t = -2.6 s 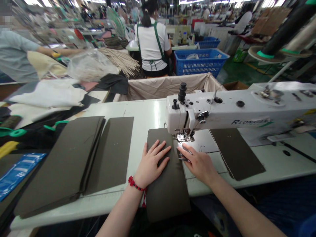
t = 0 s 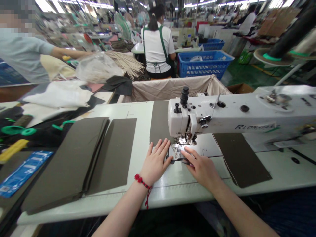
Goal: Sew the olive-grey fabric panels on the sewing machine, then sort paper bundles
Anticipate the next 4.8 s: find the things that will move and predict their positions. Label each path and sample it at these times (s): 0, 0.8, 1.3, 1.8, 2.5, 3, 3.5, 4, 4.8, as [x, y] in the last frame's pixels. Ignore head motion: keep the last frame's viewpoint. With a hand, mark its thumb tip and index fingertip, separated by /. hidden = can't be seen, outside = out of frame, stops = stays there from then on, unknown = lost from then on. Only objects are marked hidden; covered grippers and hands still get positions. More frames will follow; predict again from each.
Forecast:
olive-grey fabric panel: [161, 125] [160, 126] [160, 127] [162, 130] [163, 225] [178, 194] [185, 196] [187, 199] [174, 200]
small thread snips: hidden hidden hidden hidden [187, 193] [237, 208] [231, 218] [214, 207] [225, 208]
left hand: [172, 158]/[172, 142] [172, 157]/[172, 142] [172, 157]/[172, 143] [172, 157]/[168, 140] outside [175, 213]/[186, 190] [211, 203]/[211, 203] [208, 201]/[208, 204] [152, 199]/[161, 184]
right hand: [189, 163]/[182, 152] [189, 163]/[182, 152] [189, 163]/[182, 152] [191, 163]/[184, 152] [191, 194]/[180, 178] [230, 206]/[220, 196] [226, 215]/[223, 213] [215, 210]/[216, 214] [219, 206]/[209, 196]

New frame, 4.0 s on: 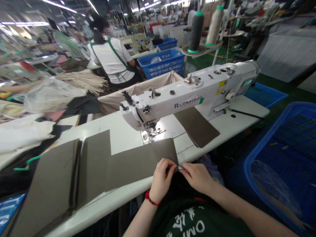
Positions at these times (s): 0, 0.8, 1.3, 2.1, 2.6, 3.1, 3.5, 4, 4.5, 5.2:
olive-grey fabric panel: [142, 165] [142, 165] [133, 202] [36, 193] [39, 188] stops
olive-grey fabric panel: [197, 127] [197, 127] [197, 127] [196, 129] [186, 135] [152, 175] [144, 179] [147, 173] [141, 156] [145, 163]
small thread snips: [182, 169] [182, 164] [178, 148] hidden hidden hidden hidden hidden hidden hidden
left hand: [174, 166]/[175, 169] [132, 184]/[137, 170] [84, 198]/[91, 197] [64, 211]/[63, 199] [126, 177]/[127, 164] [153, 174]/[152, 159] [139, 163]/[140, 150] [143, 155]/[143, 143] stops
right hand: [182, 170]/[185, 173] [178, 165]/[172, 161] [170, 154]/[172, 154] [200, 150]/[195, 136] [190, 160]/[184, 156] [153, 175]/[153, 173] [160, 146]/[151, 139] [160, 147]/[151, 140] [162, 148]/[149, 141] [160, 147]/[150, 140]

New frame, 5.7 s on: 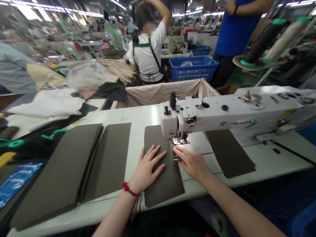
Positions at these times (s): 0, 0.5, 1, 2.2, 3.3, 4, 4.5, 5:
olive-grey fabric panel: [162, 163] [160, 148] [157, 137] [153, 125] [147, 157] [145, 203] [164, 187] [166, 188]
small thread snips: hidden hidden hidden hidden hidden hidden [233, 206] [210, 210]
right hand: [182, 160]/[173, 149] [182, 160]/[174, 149] [183, 161]/[174, 149] [182, 160]/[174, 150] [184, 160]/[175, 152] [199, 202]/[182, 186] [224, 201]/[222, 203] [207, 212]/[212, 216]

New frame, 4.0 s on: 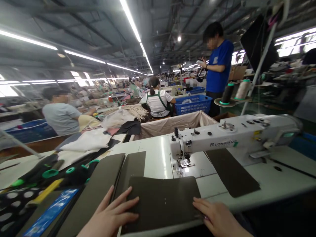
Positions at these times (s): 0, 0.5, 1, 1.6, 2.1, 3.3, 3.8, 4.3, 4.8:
olive-grey fabric panel: [163, 203] [173, 195] [173, 195] [174, 195] [175, 193] [158, 212] [98, 188] [100, 186] [100, 189]
olive-grey fabric panel: [231, 170] [231, 170] [231, 170] [231, 170] [231, 170] [231, 170] [231, 170] [233, 173] [197, 220]
small thread snips: hidden [240, 221] [220, 227] [216, 224] [218, 214] [213, 187] hidden hidden hidden
left hand: [125, 229]/[140, 221] [203, 224]/[203, 207] [204, 220]/[206, 221] [204, 219]/[206, 219] [200, 212]/[200, 215] [120, 190]/[121, 192] [98, 212]/[102, 202] [110, 200]/[102, 188] [185, 217]/[188, 194]
right hand: [209, 220]/[192, 204] [230, 215]/[231, 220] [217, 229]/[223, 234] [214, 226]/[219, 233] [213, 214]/[211, 209] [206, 188]/[205, 193] unknown

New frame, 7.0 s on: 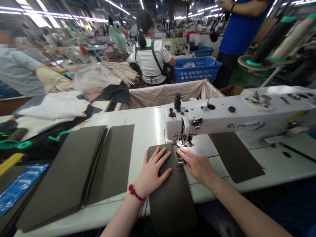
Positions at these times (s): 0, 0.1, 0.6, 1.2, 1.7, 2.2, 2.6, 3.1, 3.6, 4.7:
olive-grey fabric panel: [170, 188] [170, 186] [167, 183] [166, 166] [163, 150] [160, 139] [158, 129] [157, 128] [158, 127] [154, 167]
left hand: [169, 169]/[171, 152] [169, 169]/[171, 152] [169, 168]/[171, 152] [169, 168]/[171, 154] [169, 169]/[171, 154] [170, 171]/[172, 154] [172, 165]/[172, 148] [172, 162]/[171, 145] [172, 161]/[171, 144] [177, 198]/[174, 171]

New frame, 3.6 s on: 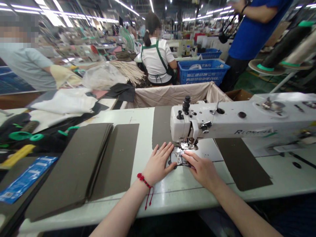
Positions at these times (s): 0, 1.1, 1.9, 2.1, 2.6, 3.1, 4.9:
olive-grey fabric panel: [73, 167] [73, 167] [73, 167] [73, 167] [73, 167] [73, 167] [74, 160]
olive-grey fabric panel: [163, 128] [159, 163] [166, 187] [165, 186] [169, 189] [166, 199] hidden
small thread snips: hidden hidden [237, 212] [234, 222] [217, 220] [221, 217] hidden
left hand: [176, 164]/[176, 146] [180, 201]/[178, 174] [176, 219]/[188, 197] [201, 216]/[211, 206] [207, 215]/[209, 215] [172, 218]/[166, 225] [78, 166]/[81, 164]
right hand: [193, 166]/[182, 155] [192, 167]/[185, 158] [229, 209]/[222, 204] [228, 218]/[225, 218] [217, 224]/[220, 229] [213, 219]/[213, 209] unknown

